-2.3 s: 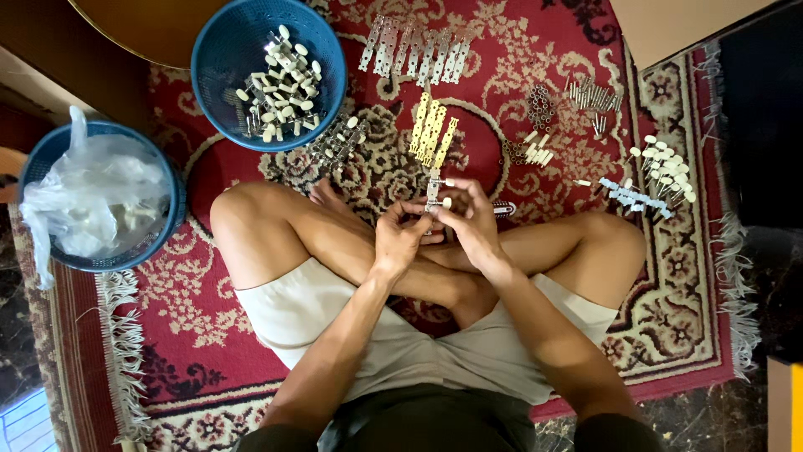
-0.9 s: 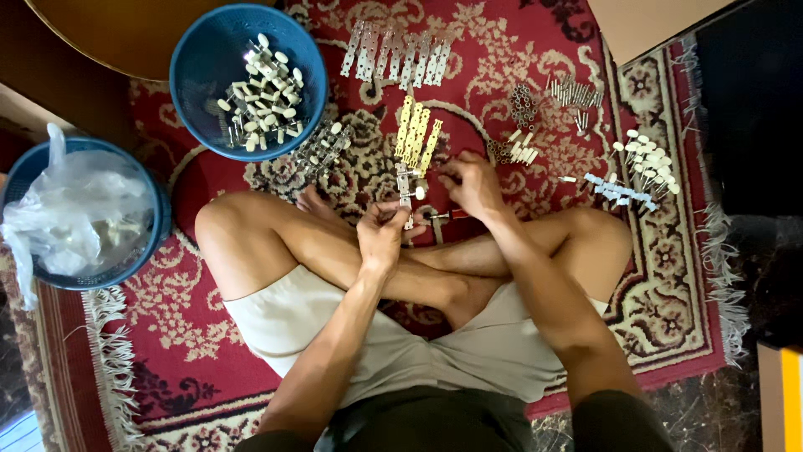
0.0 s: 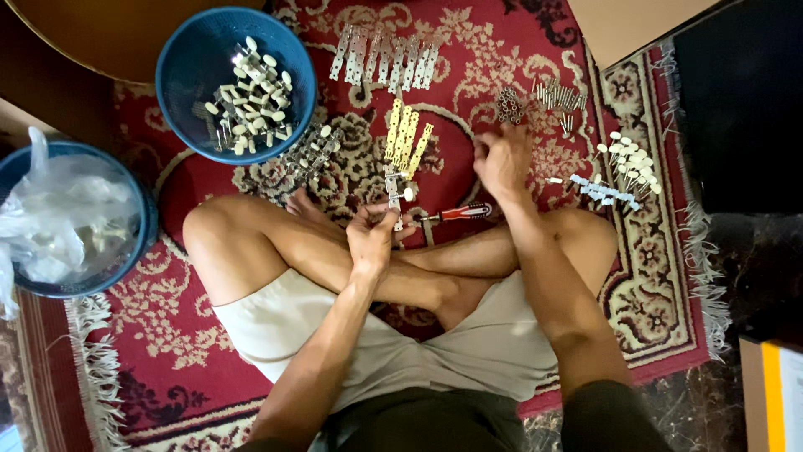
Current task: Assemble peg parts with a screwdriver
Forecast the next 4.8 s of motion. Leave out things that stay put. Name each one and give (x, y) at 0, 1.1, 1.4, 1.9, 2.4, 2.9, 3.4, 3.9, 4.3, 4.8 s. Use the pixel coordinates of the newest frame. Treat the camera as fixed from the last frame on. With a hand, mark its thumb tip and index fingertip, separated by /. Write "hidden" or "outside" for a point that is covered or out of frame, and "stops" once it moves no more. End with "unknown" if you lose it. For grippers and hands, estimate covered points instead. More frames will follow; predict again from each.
silver tuning machine plate with cream pegs: (394, 192) (408, 201) stops
left hand: (401, 207)/(394, 206) (413, 215)/(406, 213) (411, 216)/(406, 213) (411, 219)/(406, 215) stops
right hand: (478, 145)/(481, 140) (410, 211)/(407, 207) (409, 212)/(405, 207) (411, 214)/(408, 205) (415, 212)/(412, 204) (416, 214)/(412, 212) (430, 208)/(427, 210) (420, 220)/(410, 210) (417, 217)/(401, 204) (419, 217)/(396, 201)

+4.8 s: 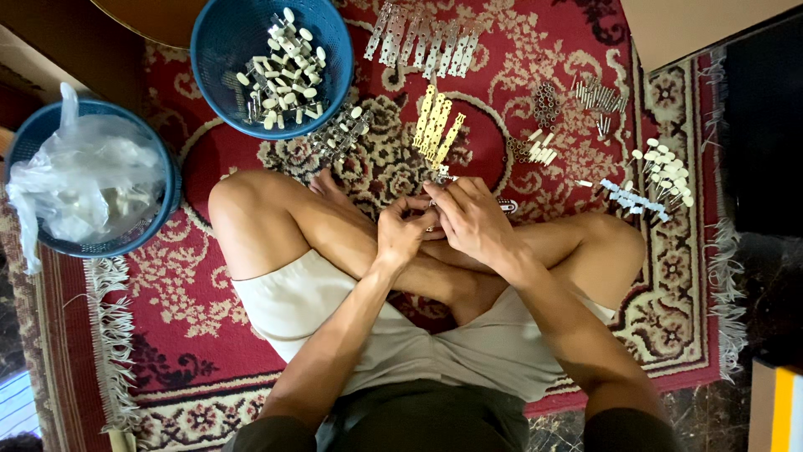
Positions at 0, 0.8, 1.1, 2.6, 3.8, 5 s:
stars-and-stripes screwdriver: (504, 206) (479, 205) (520, 201) (463, 215) (438, 210) (437, 205)
right hand: (444, 207)/(423, 189) (485, 219)/(486, 199) (509, 216)/(524, 193) (462, 229)/(470, 219) (453, 215)/(449, 187) (457, 212)/(457, 190)

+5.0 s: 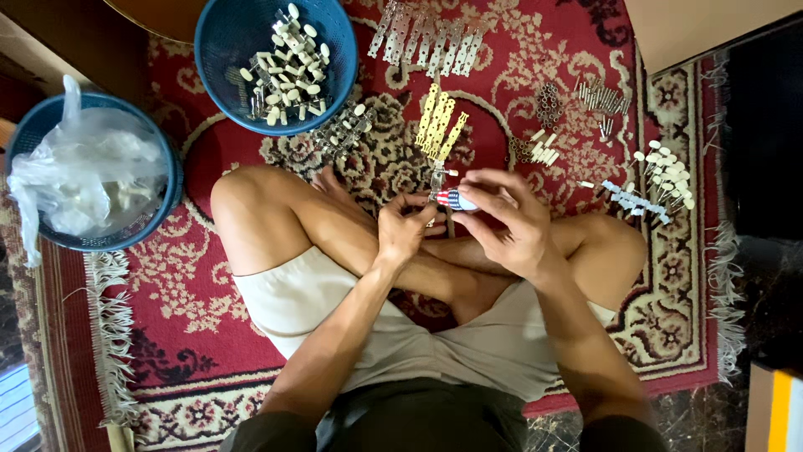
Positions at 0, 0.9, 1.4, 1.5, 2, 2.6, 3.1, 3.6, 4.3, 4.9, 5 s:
stars-and-stripes screwdriver: (452, 198) (453, 200) (451, 203) (453, 206) (461, 220) (467, 222) stops
right hand: (461, 210)/(461, 188) (470, 208)/(458, 194) (462, 222)/(450, 208) (474, 224)/(459, 211) (459, 236)/(469, 214) (464, 226)/(476, 215) stops

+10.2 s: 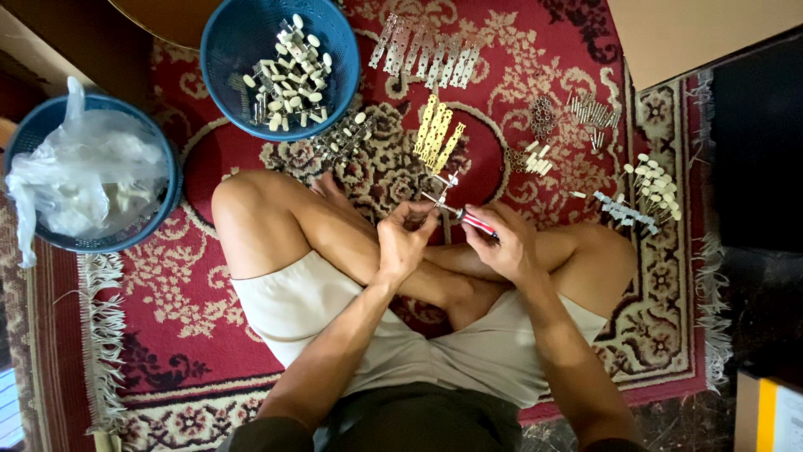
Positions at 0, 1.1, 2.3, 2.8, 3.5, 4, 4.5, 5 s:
right hand: (466, 220)/(466, 209) (460, 226)/(461, 217) (459, 229)/(460, 217) (468, 216)/(470, 206) (455, 207)/(455, 195) (448, 206)/(447, 196) (453, 205)/(450, 211) (454, 200)/(453, 216)

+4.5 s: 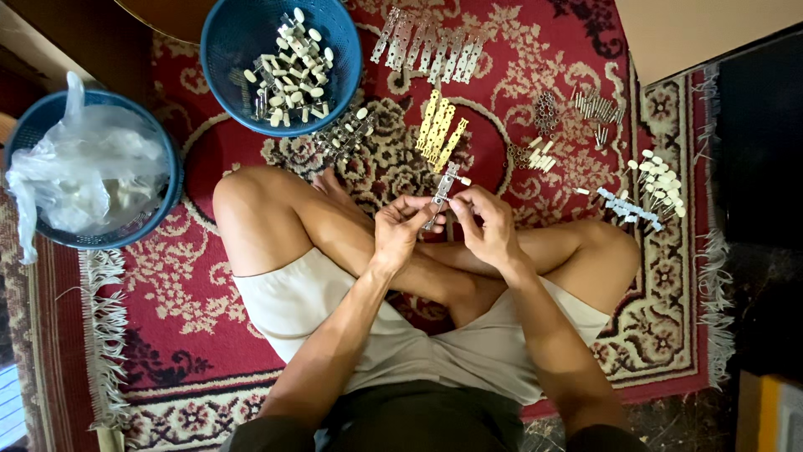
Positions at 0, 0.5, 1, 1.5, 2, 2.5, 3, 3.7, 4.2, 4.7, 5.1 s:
tuning peg with cream knob: hidden hidden hidden hidden hidden hidden hidden (646, 153) (612, 176) (520, 197) (521, 197)
right hand: (456, 202)/(454, 207) (457, 197)/(456, 213) (458, 198)/(455, 212) (458, 193)/(454, 205) (505, 183)/(509, 186) (665, 169)/(665, 171) (631, 166)/(634, 160) (632, 170)/(636, 168) (617, 171)/(624, 171) (523, 196)/(519, 191) (524, 195)/(519, 192)

